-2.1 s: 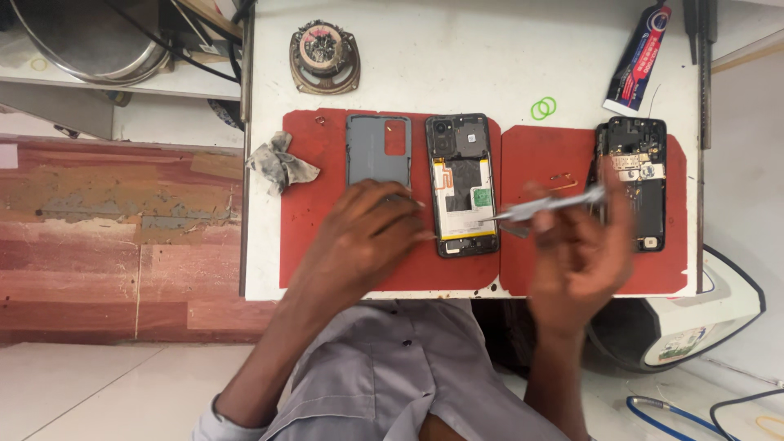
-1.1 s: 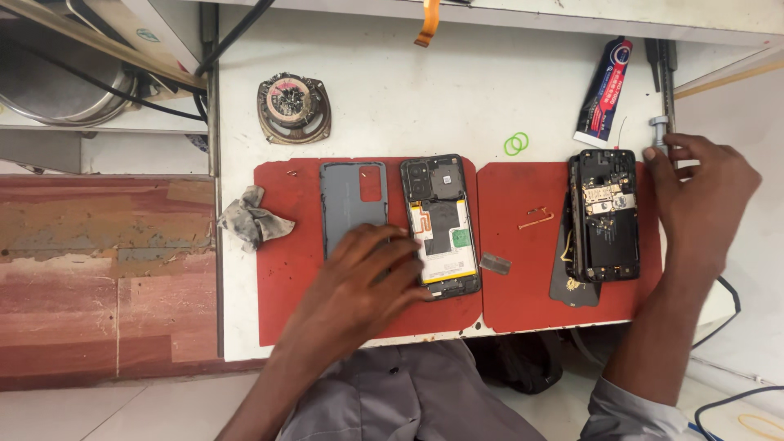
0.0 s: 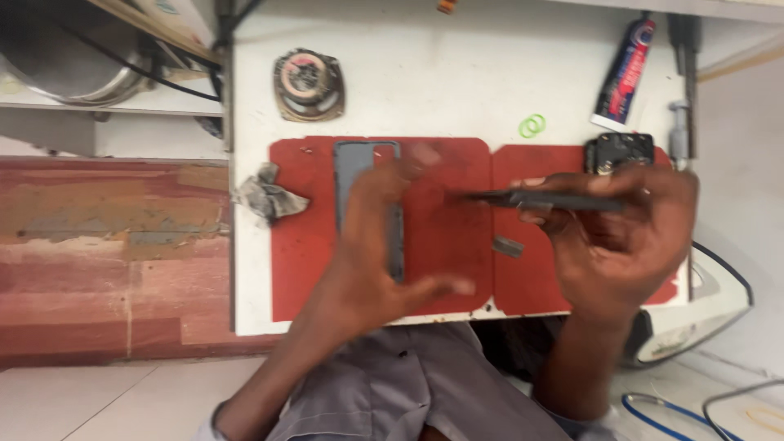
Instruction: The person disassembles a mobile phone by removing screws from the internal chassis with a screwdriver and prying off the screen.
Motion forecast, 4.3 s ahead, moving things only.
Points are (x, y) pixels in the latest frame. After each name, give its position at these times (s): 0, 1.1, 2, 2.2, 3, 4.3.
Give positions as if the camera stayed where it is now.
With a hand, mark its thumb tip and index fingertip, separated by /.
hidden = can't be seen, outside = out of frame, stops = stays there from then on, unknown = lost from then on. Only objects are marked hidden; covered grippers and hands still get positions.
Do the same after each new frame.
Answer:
black smartphone with back removed: (545, 200) (383, 154) (328, 150) (323, 150) (290, 156) (302, 173)
small flat metal pry blade: (507, 246) (480, 236) (410, 227) (412, 225) (385, 207) (450, 194)
left hand: (469, 286)/(421, 161) (416, 193)/(383, 122) (385, 180)/(330, 129) (385, 181)/(325, 130) (373, 174)/(278, 144) (357, 190)/(292, 159)
right hand: (535, 197)/(584, 181) (474, 246)/(479, 226) (422, 230)/(424, 213) (422, 229)/(425, 213) (389, 222)/(398, 214) (382, 229)/(371, 207)

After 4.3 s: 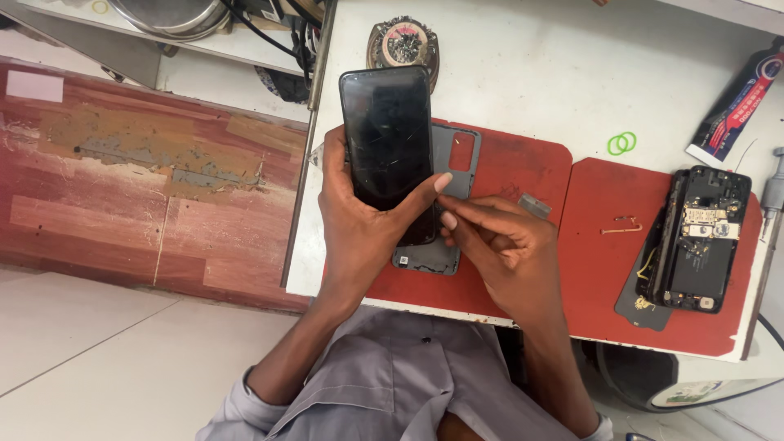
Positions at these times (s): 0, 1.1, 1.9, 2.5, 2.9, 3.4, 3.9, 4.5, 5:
black smartphone with back removed: (390, 149) (389, 157) (386, 156) (407, 137) (399, 134) (391, 138) (393, 139) (402, 155) (411, 165)
small flat metal pry blade: (534, 205) hidden (530, 204) (486, 219) (474, 221) (470, 211) (471, 203) (467, 221) (472, 236)
small black SIM card tray: hidden (455, 222) (440, 239) (440, 239) (440, 239) (440, 239) (440, 239) hidden hidden
left hand: (442, 179)/(380, 132) (438, 185)/(387, 128) (425, 191)/(384, 132) (455, 170)/(410, 114) (453, 162)/(403, 115) (454, 160)/(383, 112) (450, 165)/(378, 110) (433, 172)/(383, 105) (437, 167)/(410, 130)
right hand: (451, 223)/(445, 198) (477, 218)/(467, 195) (528, 212)/(546, 196) (501, 229)/(506, 205) (485, 235)/(491, 211) (474, 223)/(486, 211) (474, 214)/(481, 203) (475, 231)/(477, 218) (475, 240)/(487, 233)

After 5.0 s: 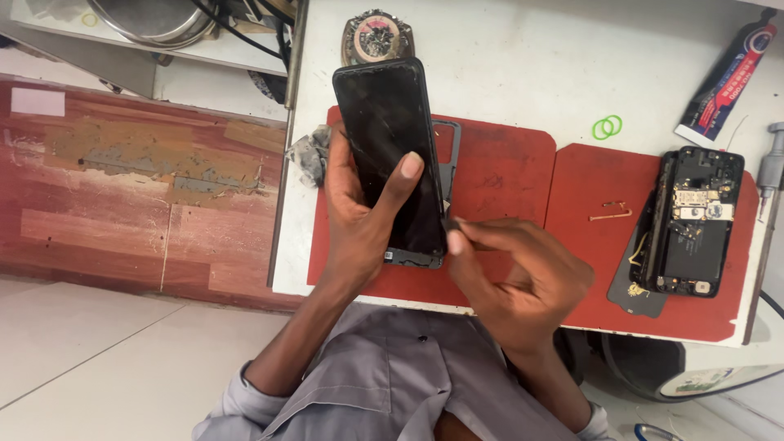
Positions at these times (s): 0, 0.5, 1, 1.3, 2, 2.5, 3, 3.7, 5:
black smartphone with back removed: (391, 157) (406, 168) (414, 165) (414, 164) (416, 177) (419, 185) (423, 191) (403, 207) (430, 217)
small flat metal pry blade: (452, 225) (465, 168) (469, 158) (472, 157) (531, 156) (509, 167) (506, 190) (478, 201) (478, 186)
left hand: (415, 157)/(390, 122) (431, 182)/(400, 138) (444, 187)/(399, 140) (438, 193)/(397, 137) (434, 217)/(400, 157) (437, 228)/(399, 165) (424, 246)/(388, 176) (419, 271)/(380, 187) (427, 255)/(409, 184)
right hand: (457, 230)/(469, 222) (476, 184)/(488, 164) (465, 177)/(482, 178) (471, 168)/(481, 162) (547, 162)/(550, 155) (513, 175)/(531, 170) (517, 198)/(528, 192) (487, 204)/(495, 185) (490, 187)/(508, 168)

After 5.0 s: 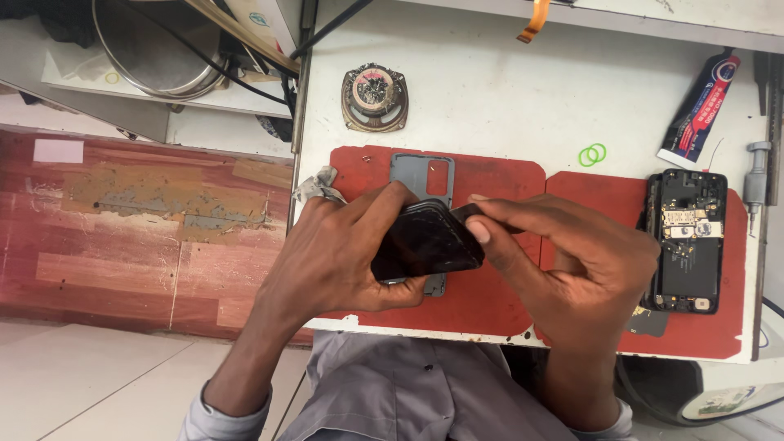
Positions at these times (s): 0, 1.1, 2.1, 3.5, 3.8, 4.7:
black smartphone with back removed: (426, 243) (432, 248) (436, 239) (420, 178) (373, 187) (346, 177)
small flat metal pry blade: (466, 213) (476, 229) (471, 216) (553, 217) (510, 258) (443, 242)
left hand: (425, 279)/(405, 213) (423, 272)/(405, 226) (418, 268)/(407, 216) (404, 242)/(322, 108) (387, 200)/(374, 165) (395, 181)/(344, 147)
right hand: (477, 214)/(492, 196) (487, 236)/(503, 221) (480, 228)/(484, 209) (483, 222)/(538, 216) (430, 262)/(486, 251) (455, 252)/(457, 225)

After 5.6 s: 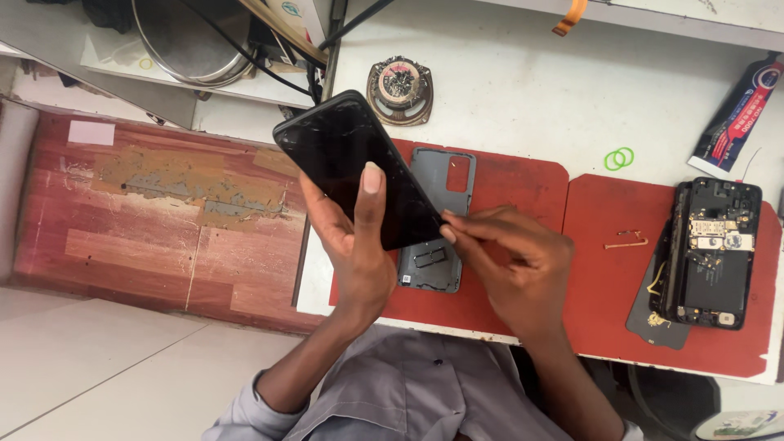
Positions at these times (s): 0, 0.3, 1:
black smartphone with back removed: (359, 172) (356, 174) (375, 179)
left hand: (369, 176)/(324, 137) (373, 177)/(325, 135) (389, 172)/(359, 130)

